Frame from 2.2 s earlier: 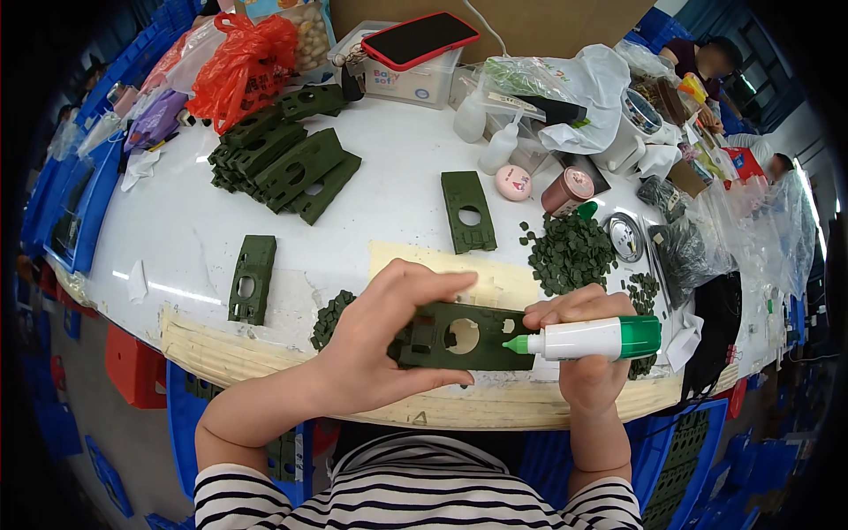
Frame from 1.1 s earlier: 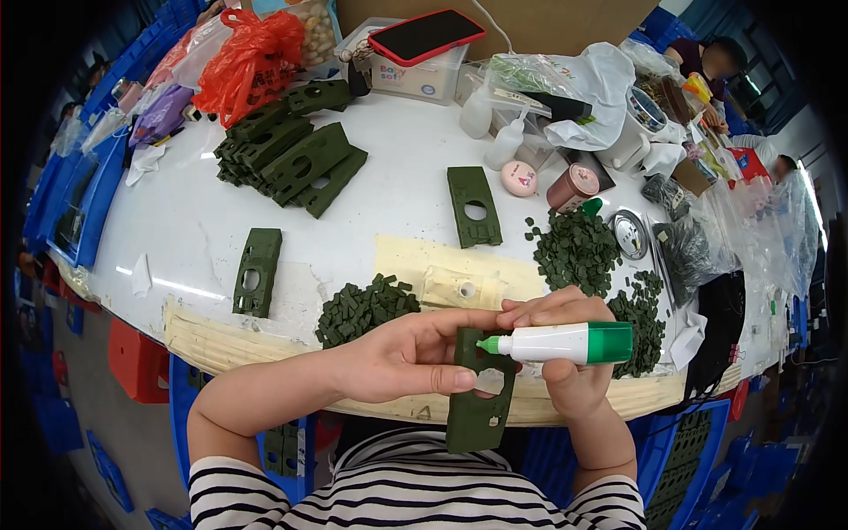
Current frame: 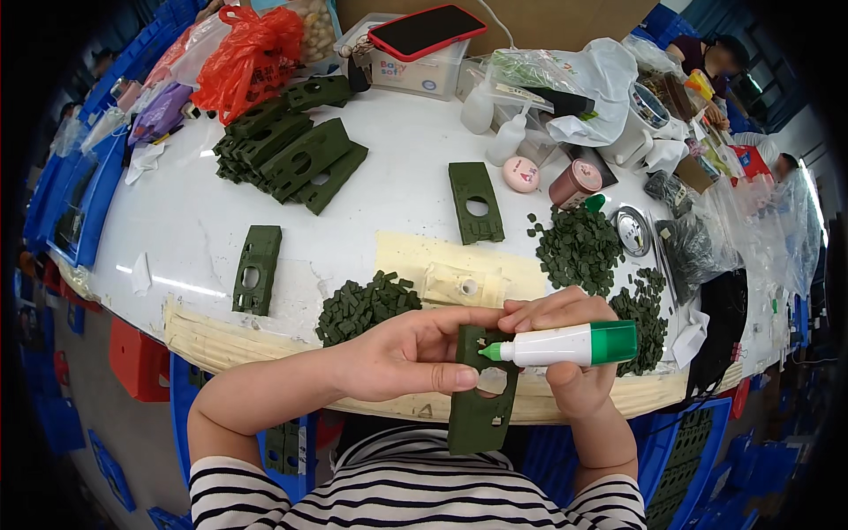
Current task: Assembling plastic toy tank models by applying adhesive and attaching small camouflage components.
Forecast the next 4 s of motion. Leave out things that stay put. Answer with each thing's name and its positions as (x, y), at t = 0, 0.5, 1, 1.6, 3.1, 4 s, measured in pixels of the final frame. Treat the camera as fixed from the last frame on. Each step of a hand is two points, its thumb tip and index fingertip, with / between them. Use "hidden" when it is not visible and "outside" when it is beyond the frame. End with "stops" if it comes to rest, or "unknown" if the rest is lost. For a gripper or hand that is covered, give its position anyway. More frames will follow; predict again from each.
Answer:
white and green glue bottle: (564, 344) (563, 345) (594, 326) (593, 325) (609, 315) (622, 316)
green plastic tank hull: (482, 388) (482, 388) (480, 384) hidden (479, 380) (215, 270)
right hand: (548, 387)/(536, 322) (544, 387)/(532, 322) (603, 347)/(574, 299) (594, 343)/(572, 299) (642, 326)/(585, 293) (656, 320)/(603, 298)

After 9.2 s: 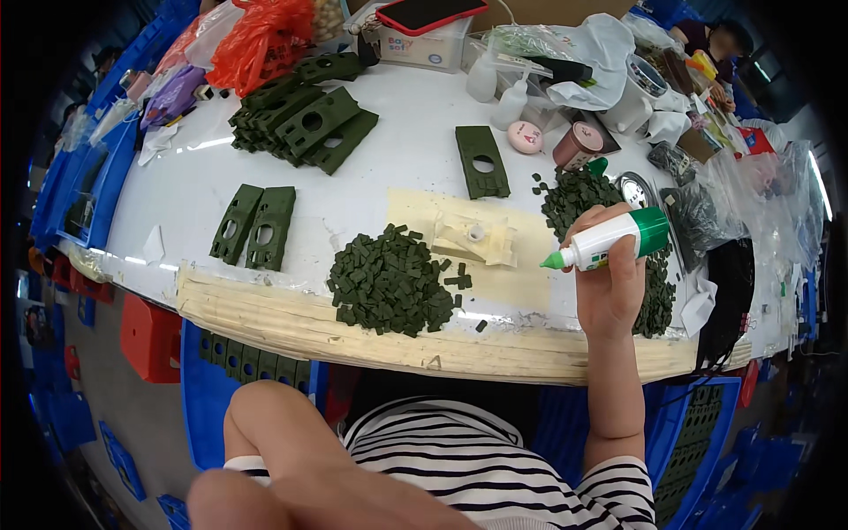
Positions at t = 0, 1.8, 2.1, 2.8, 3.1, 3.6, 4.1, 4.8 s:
right hand: (622, 242)/(596, 225) (632, 252)/(596, 234) (625, 261)/(589, 241) (622, 253)/(585, 235) (625, 254)/(592, 238) (631, 244)/(598, 232) (635, 256)/(600, 235) (630, 259)/(593, 241)

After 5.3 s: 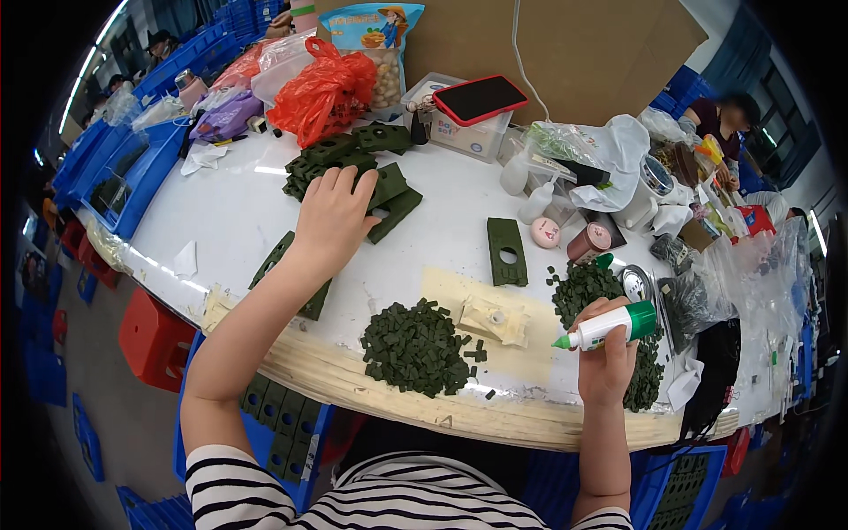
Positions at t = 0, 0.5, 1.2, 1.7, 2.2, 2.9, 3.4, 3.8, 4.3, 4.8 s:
white and green glue bottle: (608, 326) (627, 305) (605, 307) (598, 309) (597, 310) (597, 311) (598, 312) (596, 311) (596, 311) (606, 309)
green plastic tank hull: (375, 187) (482, 244) (510, 312) (510, 313) (509, 313) (508, 311) (507, 310) (507, 310) (507, 309) (500, 290)
left hand: (368, 218)/(373, 171) (451, 269)/(469, 212) (483, 350)/(502, 290) stops
right hand: (616, 329)/(596, 317) (634, 314)/(612, 292) (607, 314)/(587, 294) (588, 320)/(584, 292) (586, 322)/(582, 293) (588, 319)/(580, 295) (594, 319)/(580, 297) (587, 319)/(579, 297) (591, 314)/(582, 297) (625, 317)/(587, 302)

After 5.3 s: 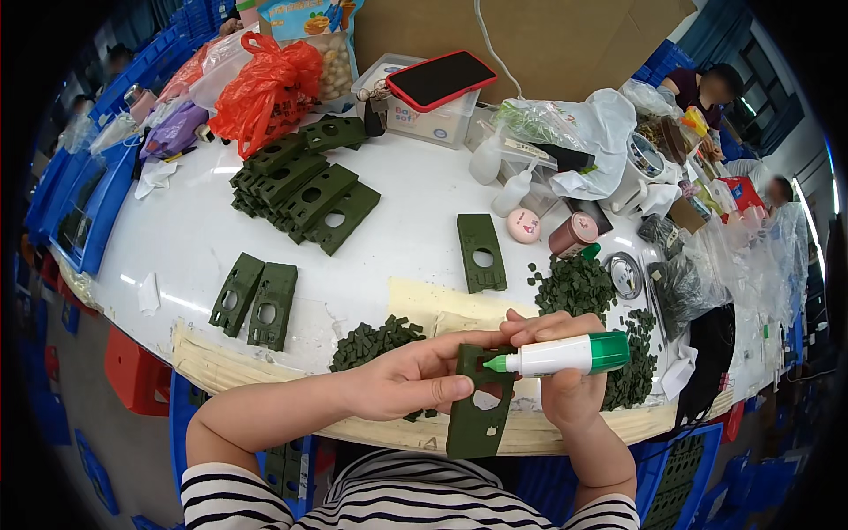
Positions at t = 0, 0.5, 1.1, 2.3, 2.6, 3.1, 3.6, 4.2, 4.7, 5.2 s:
white and green glue bottle: (562, 355) (552, 356) (552, 357) (550, 360) (580, 344) (579, 343) (578, 343) (580, 340) (581, 338) (615, 321)
green plastic tank hull: (481, 400) (479, 400) (479, 399) (478, 397) (476, 392) (477, 391) (476, 391) (475, 391) (475, 389) (378, 297)
left hand: (471, 380)/(502, 335) (472, 384)/(504, 338) (472, 385)/(504, 340) (471, 376)/(501, 334) (468, 367)/(502, 325) (468, 367)/(500, 328) (466, 368)/(499, 329) (463, 364)/(501, 324) (462, 364)/(500, 323) (360, 321)/(346, 242)
right hand: (566, 383)/(543, 329) (545, 382)/(535, 332) (542, 383)/(534, 332) (538, 387)/(531, 336) (584, 362)/(560, 324) stops

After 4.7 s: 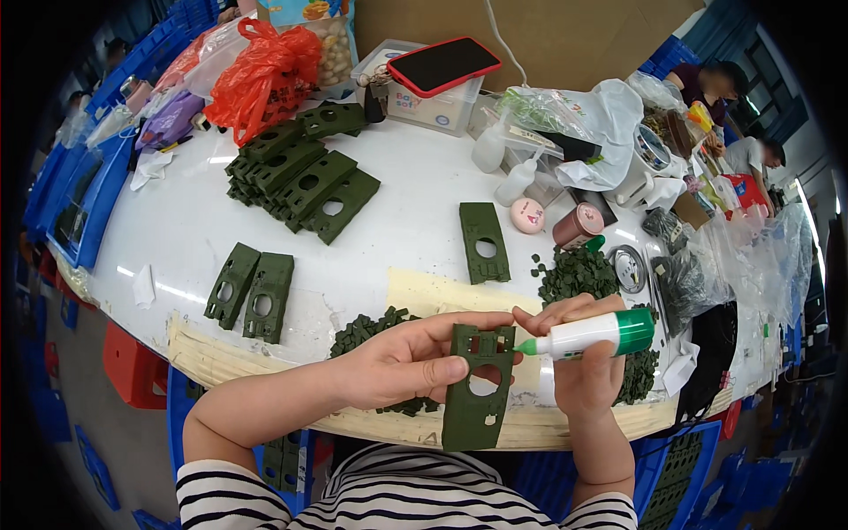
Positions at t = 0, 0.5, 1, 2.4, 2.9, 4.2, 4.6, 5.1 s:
white and green glue bottle: (588, 335) (622, 319) (619, 326) (643, 323) (592, 340) stops
green plastic tank hull: (478, 386) (381, 288) (297, 309) (310, 297) stops
green plastic tank hull: (331, 119) (331, 119) (331, 119) (446, 259) (475, 347) stops
left hand: (466, 360)/(504, 317) (360, 315)/(346, 231) (309, 325)/(250, 284) (440, 289)/(469, 218) (464, 377)/(494, 314) (471, 374)/(450, 355) stops
right hand: (611, 345)/(576, 317) (656, 316)/(611, 305) (650, 326)/(603, 309) (666, 329)/(628, 305) (592, 357)/(575, 317) (564, 355)/(569, 312) (562, 356)/(568, 314) (578, 354)/(572, 314)

